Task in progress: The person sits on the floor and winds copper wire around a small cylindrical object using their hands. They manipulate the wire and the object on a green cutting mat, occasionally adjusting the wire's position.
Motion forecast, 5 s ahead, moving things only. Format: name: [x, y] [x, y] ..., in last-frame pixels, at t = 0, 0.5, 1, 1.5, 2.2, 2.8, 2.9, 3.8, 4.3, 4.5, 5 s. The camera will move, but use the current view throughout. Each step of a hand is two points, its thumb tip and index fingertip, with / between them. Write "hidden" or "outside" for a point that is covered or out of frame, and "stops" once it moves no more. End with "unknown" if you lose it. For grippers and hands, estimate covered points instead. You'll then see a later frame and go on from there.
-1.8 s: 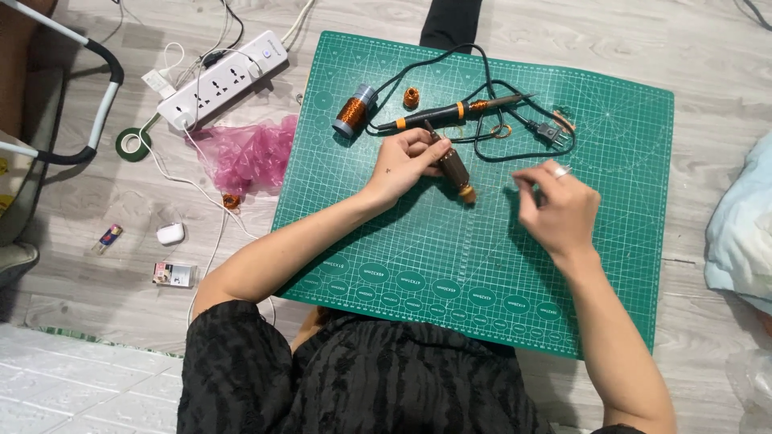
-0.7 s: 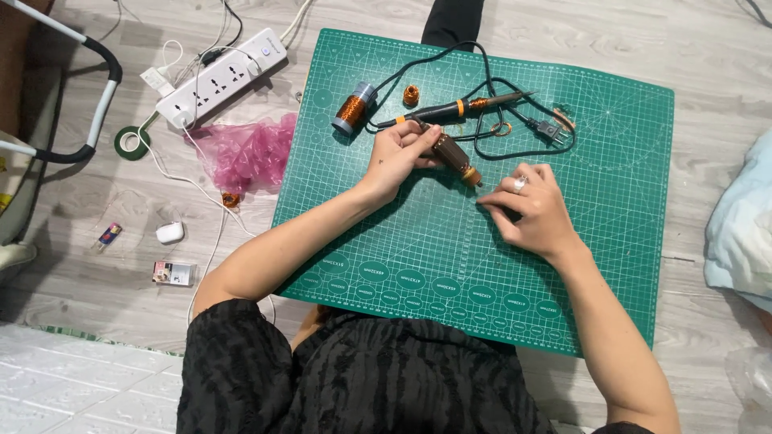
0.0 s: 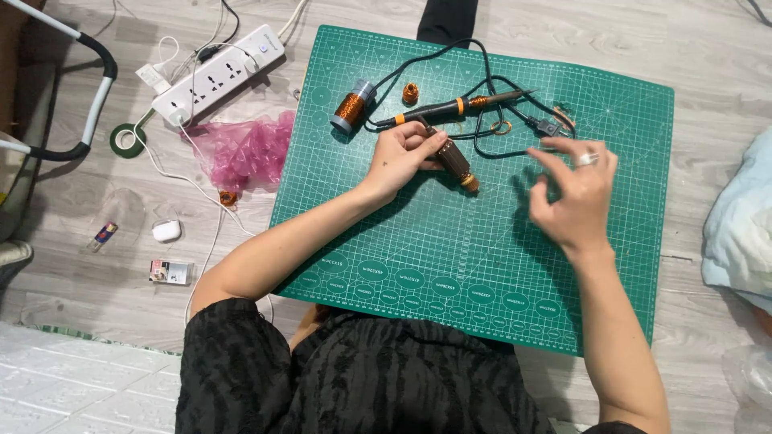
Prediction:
right hand: [544, 171]/[528, 154] [488, 184]/[479, 177] [484, 194]/[484, 199] [538, 163]/[535, 168] [507, 179]/[482, 176] [486, 183]/[488, 191] [484, 188]/[488, 197] [529, 184]/[515, 171] [485, 176]/[479, 179] [492, 182]/[488, 187] [550, 163]/[538, 166]

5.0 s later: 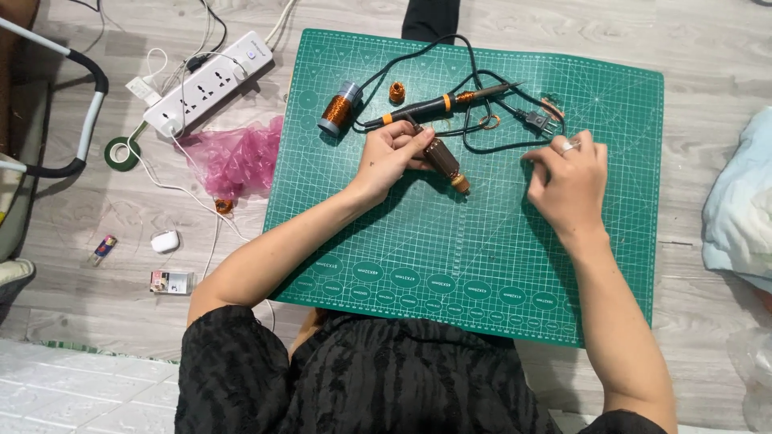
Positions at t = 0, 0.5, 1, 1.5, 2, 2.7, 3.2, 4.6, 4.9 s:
brown-handled screwdriver wrapped with copper wire: [442, 158] [444, 166] [440, 171] [449, 187] [454, 190] [460, 187] [457, 198] [447, 169] [446, 178]
left hand: [428, 129]/[426, 138] [436, 140]/[435, 146] [437, 144]/[437, 151] [455, 157]/[461, 152] [465, 196]/[473, 182] [465, 196]/[475, 193] [472, 211]/[469, 198] [464, 178]/[453, 168] [462, 189]/[455, 176]
right hand: [540, 157]/[528, 161] [598, 155]/[592, 146] [643, 152]/[633, 141] [480, 184]/[480, 168] [479, 193]/[477, 186] [479, 198]/[479, 189] [490, 196]/[488, 191] [493, 187]/[473, 179] [490, 196]/[477, 188]

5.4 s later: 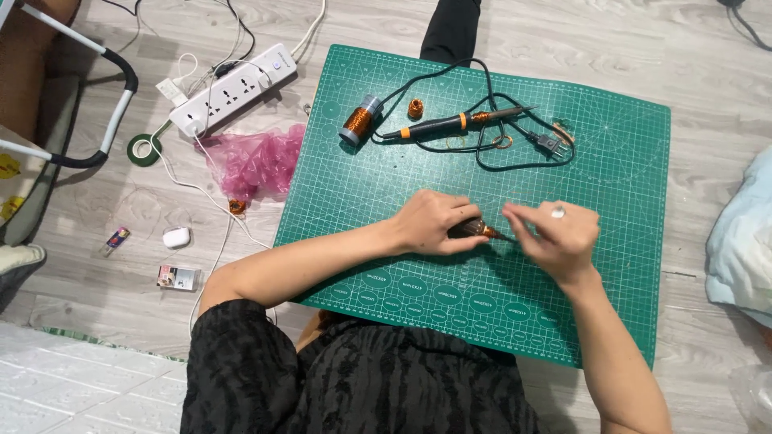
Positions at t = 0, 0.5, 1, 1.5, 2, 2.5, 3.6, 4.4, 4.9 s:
brown-handled screwdriver wrapped with copper wire: [472, 227] [458, 189] [463, 199] [457, 186] [454, 188] [461, 227] [459, 202] [462, 224] [463, 239]
left hand: [483, 239]/[473, 220] [476, 196]/[469, 193] [481, 208]/[470, 200] [474, 189]/[465, 185] [472, 190]/[467, 188] [477, 244]/[471, 229] [478, 213]/[473, 203] [475, 242]/[469, 223] [474, 256]/[467, 235]
right hand: [511, 205]/[507, 205] [501, 216]/[492, 217] [506, 220]/[496, 224] [508, 220]/[488, 218] [502, 221]/[479, 216] [501, 209]/[489, 202] [502, 217]/[489, 219] [510, 202]/[501, 205] [508, 205]/[501, 202]

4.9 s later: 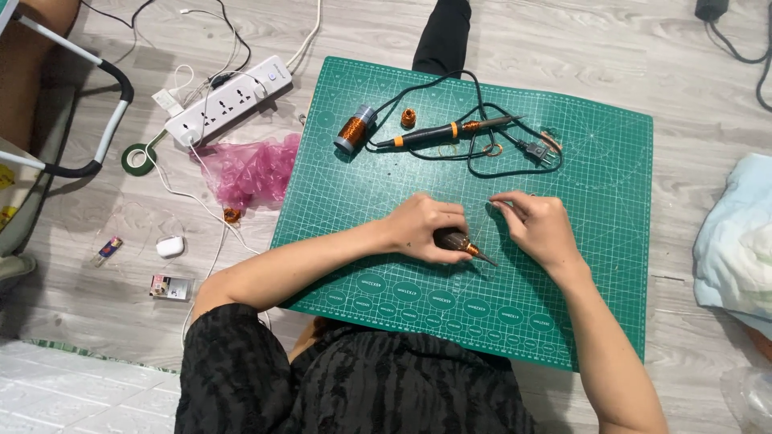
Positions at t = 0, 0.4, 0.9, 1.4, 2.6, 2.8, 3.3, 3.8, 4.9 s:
brown-handled screwdriver wrapped with copper wire: [457, 241] [463, 244] [451, 193] [450, 204] [449, 196] [448, 197] [451, 211] [461, 234] [459, 237]
left hand: [468, 257]/[460, 237] [469, 257]/[459, 237] [469, 204]/[471, 193] [467, 218]/[469, 206] [465, 207]/[470, 197] [464, 205]/[468, 196] [469, 221]/[470, 213] [474, 248]/[471, 228] [470, 251]/[477, 217]
right hand: [500, 207]/[493, 205] [497, 197]/[493, 197] [484, 223]/[479, 225] [490, 217]/[486, 215] [487, 210]/[472, 201] [489, 211]/[471, 208] [490, 220]/[480, 211] [491, 210]/[488, 211] [488, 225]/[486, 224]

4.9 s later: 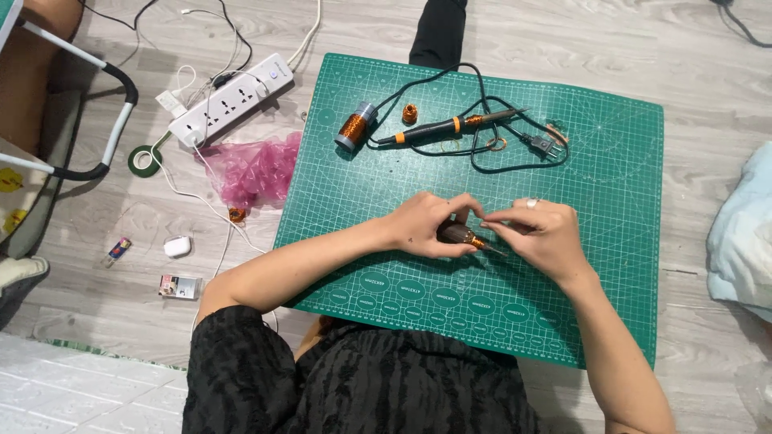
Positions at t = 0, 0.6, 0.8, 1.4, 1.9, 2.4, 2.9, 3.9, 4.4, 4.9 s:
brown-handled screwdriver wrapped with copper wire: [461, 235] [453, 203] [451, 198] [455, 211] [464, 220] [454, 202] [463, 240] [457, 235] stops
left hand: [473, 249]/[479, 215] [472, 214]/[475, 200] [470, 206]/[474, 194] [473, 223]/[472, 207] [476, 231]/[484, 209] [470, 209]/[469, 195] [475, 255]/[472, 234] [472, 249]/[471, 235] [473, 241]/[471, 226] [475, 245]/[474, 228]
right hand: [491, 222]/[488, 222] [496, 216]/[484, 218] [502, 214]/[480, 212] [500, 221]/[485, 215] [497, 215]/[493, 219] [504, 211]/[484, 212] [491, 208]/[490, 212] stops

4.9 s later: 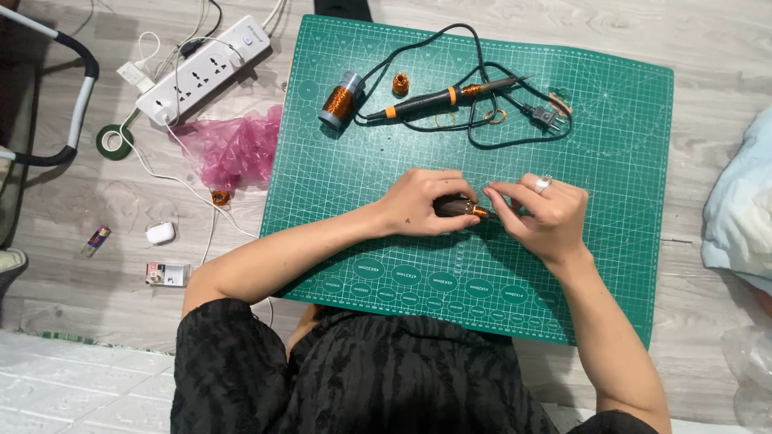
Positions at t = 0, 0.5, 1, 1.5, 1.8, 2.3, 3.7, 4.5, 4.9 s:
brown-handled screwdriver wrapped with copper wire: [458, 207] [457, 207] [457, 206] [457, 205] [457, 200] [440, 168] [460, 212] [442, 169] [450, 210]
left hand: [475, 221]/[473, 202] [474, 220]/[472, 203] [473, 219]/[472, 201] [475, 220]/[472, 202] [475, 211]/[472, 195] [463, 171]/[459, 160] [467, 220]/[490, 174] [464, 179]/[468, 163] [465, 226]/[468, 197]
right hand: [492, 183]/[494, 191] [490, 183]/[495, 192] [491, 184]/[493, 192] [491, 184]/[494, 194] [494, 182]/[494, 188] [488, 189]/[470, 181] [508, 189]/[490, 194] [490, 194]/[479, 196] [497, 186]/[485, 186]

